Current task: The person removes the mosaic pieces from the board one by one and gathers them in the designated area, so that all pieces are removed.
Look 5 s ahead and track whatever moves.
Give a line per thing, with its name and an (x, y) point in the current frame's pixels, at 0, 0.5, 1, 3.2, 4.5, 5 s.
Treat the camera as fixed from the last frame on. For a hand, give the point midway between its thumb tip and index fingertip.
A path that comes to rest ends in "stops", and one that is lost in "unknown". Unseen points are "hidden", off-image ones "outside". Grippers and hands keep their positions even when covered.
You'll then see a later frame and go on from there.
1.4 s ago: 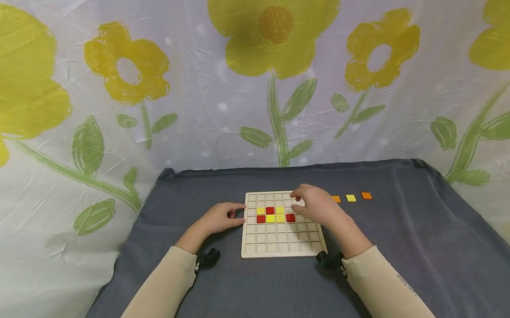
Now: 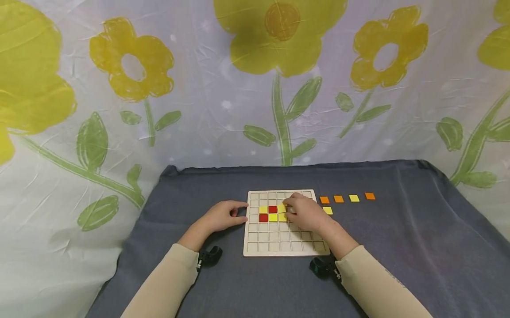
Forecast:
yellow square tile: (281, 208) (281, 208) (286, 201) (342, 188) (342, 210) (342, 211)
right hand: (277, 208) (278, 208) (282, 200) (337, 189) (337, 209) (333, 193)

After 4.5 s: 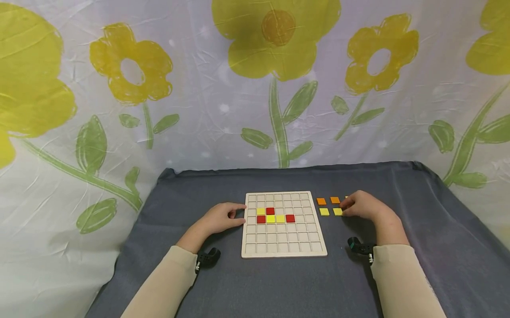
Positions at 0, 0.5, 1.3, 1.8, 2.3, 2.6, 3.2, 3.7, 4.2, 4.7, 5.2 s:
right hand: (333, 210) (329, 194) (308, 186) (287, 189) (271, 200) (267, 209) stops

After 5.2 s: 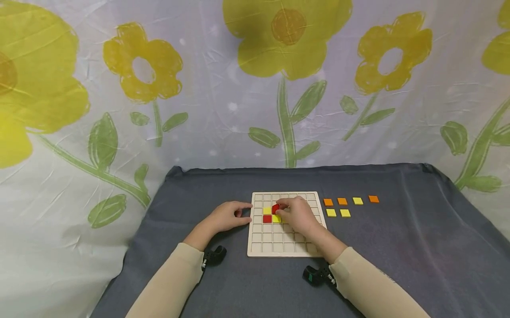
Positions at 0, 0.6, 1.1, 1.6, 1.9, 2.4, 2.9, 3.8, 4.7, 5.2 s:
red square tile: (276, 208) (286, 197) (311, 184) (332, 182) (343, 187) (356, 194) (360, 208) (360, 212) stops
right hand: (269, 206) (282, 196) (306, 184) (327, 183) (338, 185) (349, 193) (355, 206) (356, 207) (329, 180) (315, 178)

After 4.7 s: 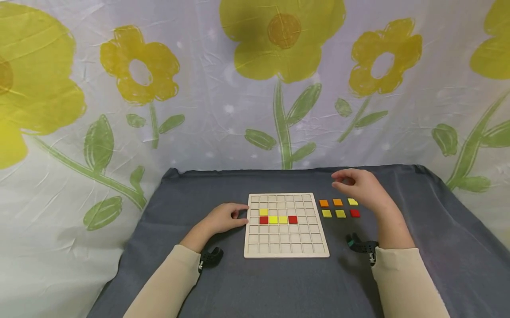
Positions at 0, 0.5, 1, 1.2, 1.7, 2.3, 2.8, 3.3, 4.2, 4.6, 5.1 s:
yellow square tile: (264, 212) (264, 212) (264, 212) (264, 212) (264, 212) (264, 212) (262, 212) (263, 212) (274, 197) (293, 188) (315, 183)
right hand: (325, 181) (310, 179) (297, 185) (289, 187) (272, 196) (257, 207) (259, 216) (258, 210) (269, 197) (287, 187) (309, 183)

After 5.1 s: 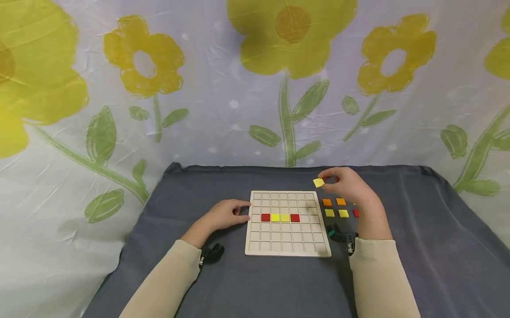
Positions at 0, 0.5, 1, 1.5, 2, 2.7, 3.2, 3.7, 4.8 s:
yellow square tile: (319, 182) (340, 183) (361, 187) (371, 201) (376, 211) stops
right hand: (313, 182) (334, 182) (356, 187) (364, 199) (370, 210) (362, 193) (338, 184) (313, 187) (289, 218)

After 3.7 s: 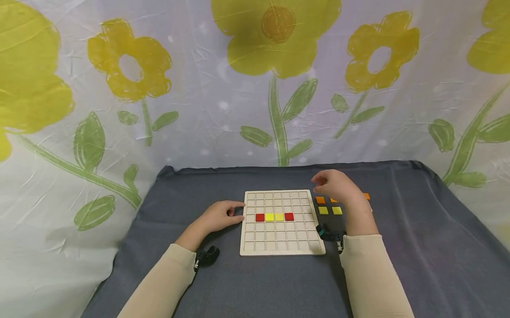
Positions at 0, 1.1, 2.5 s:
right hand: (306, 185) (283, 217) (284, 218)

